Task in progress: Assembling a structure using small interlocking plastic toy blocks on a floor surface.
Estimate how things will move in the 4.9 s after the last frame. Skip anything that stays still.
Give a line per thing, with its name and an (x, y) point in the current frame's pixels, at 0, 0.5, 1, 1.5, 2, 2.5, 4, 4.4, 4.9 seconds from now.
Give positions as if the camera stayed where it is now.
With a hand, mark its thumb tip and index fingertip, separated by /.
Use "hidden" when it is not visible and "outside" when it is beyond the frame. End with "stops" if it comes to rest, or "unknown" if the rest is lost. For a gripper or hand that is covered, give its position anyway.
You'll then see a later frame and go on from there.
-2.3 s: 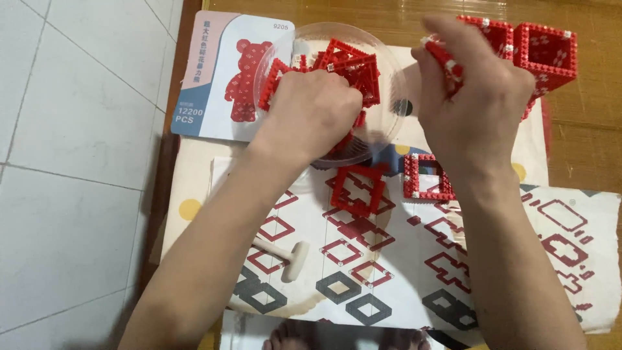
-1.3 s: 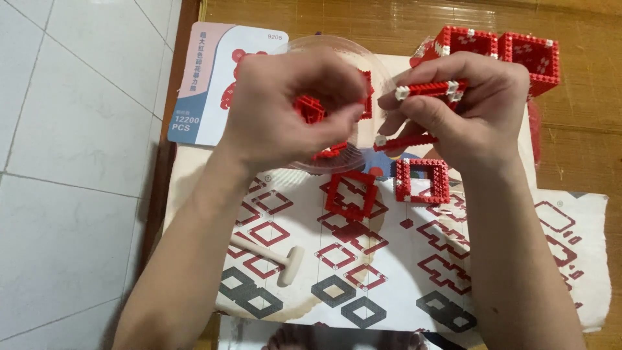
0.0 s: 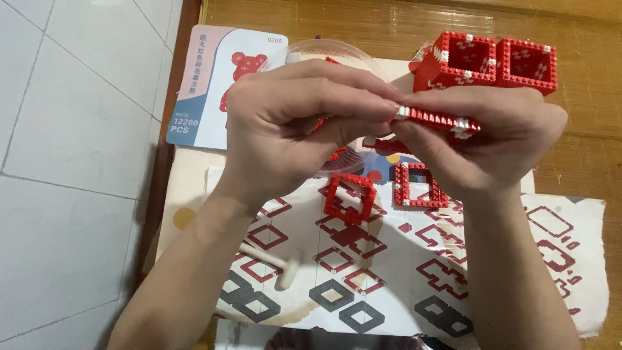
red and white U-shaped block frame: (432, 122) (430, 117) (429, 118) (427, 119) (430, 118) (420, 117) (442, 144) (435, 141) (464, 68)
tiny red brick: hidden hidden hidden (387, 103) (388, 106) (381, 103) (397, 131) (418, 87) (441, 39)
left hand: (384, 119)/(388, 111) (384, 108)/(386, 100) (381, 104)/(383, 103) (381, 103)/(380, 99) (385, 111)/(378, 97) (371, 101)/(386, 92) (392, 143)/(399, 104) (389, 119)/(397, 110) (342, 88)/(360, 76)
right hand: (391, 115)/(404, 95) (392, 103)/(404, 89) (404, 107)/(406, 85) (401, 110)/(402, 89) (401, 106)/(400, 87) (390, 118)/(396, 89) (414, 132)/(413, 130) (409, 115)/(407, 121) (448, 59)/(429, 48)

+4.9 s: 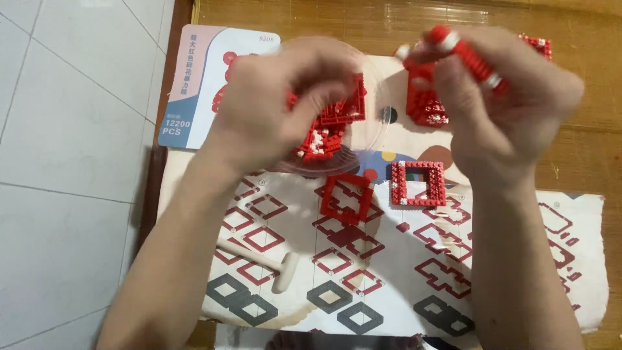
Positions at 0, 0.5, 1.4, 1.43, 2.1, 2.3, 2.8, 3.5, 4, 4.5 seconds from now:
red and white U-shaped block frame: (462, 63) (435, 87) (441, 93) (441, 97) (445, 83) (429, 84) (435, 79) (419, 111) (410, 132) (414, 137)
tiny red brick: (437, 34) (454, 11) (434, 43) (432, 49) (454, 22) (422, 37) (413, 47) (400, 60) (391, 82) (412, 95)
left hand: (337, 86)/(355, 73) (309, 119)/(324, 140) (312, 141)/(334, 143) (313, 142)/(335, 144) (342, 149)/(350, 136) (319, 118)/(328, 116) (292, 132)/(300, 151) (324, 122)/(325, 129) (379, 107)/(390, 95) (395, 129)/(384, 94)
right hand: (445, 55)/(426, 44) (476, 34)/(438, 37) (485, 29)/(436, 52) (484, 30)/(436, 54) (479, 33)/(432, 40) (443, 41)/(412, 55) (463, 33)/(440, 42) (431, 52)/(398, 85) (419, 77)/(395, 111) (444, 105)/(427, 78)

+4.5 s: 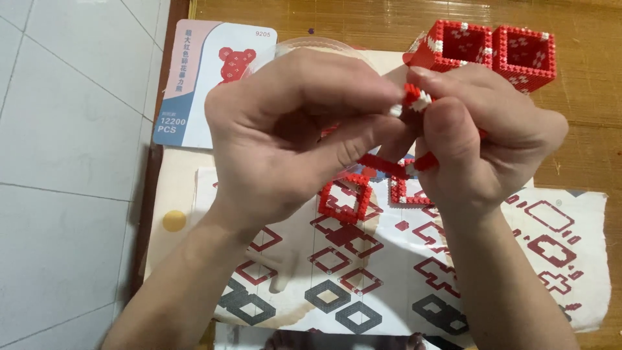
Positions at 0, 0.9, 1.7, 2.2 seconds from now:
red and white U-shaped block frame: (413, 136) (418, 134) (412, 124) (392, 99)
tiny red brick: (411, 92) (414, 95) (406, 89) (363, 81)
tiny white brick: (396, 111) (412, 117) hidden hidden
left hand: (392, 129)/(380, 93) (405, 143)/(392, 111) (393, 111)/(381, 101) (353, 82)/(361, 73)
right hand: (444, 103)/(427, 75) (447, 110)/(427, 85) (436, 105)/(421, 80) (360, 104)/(371, 80)

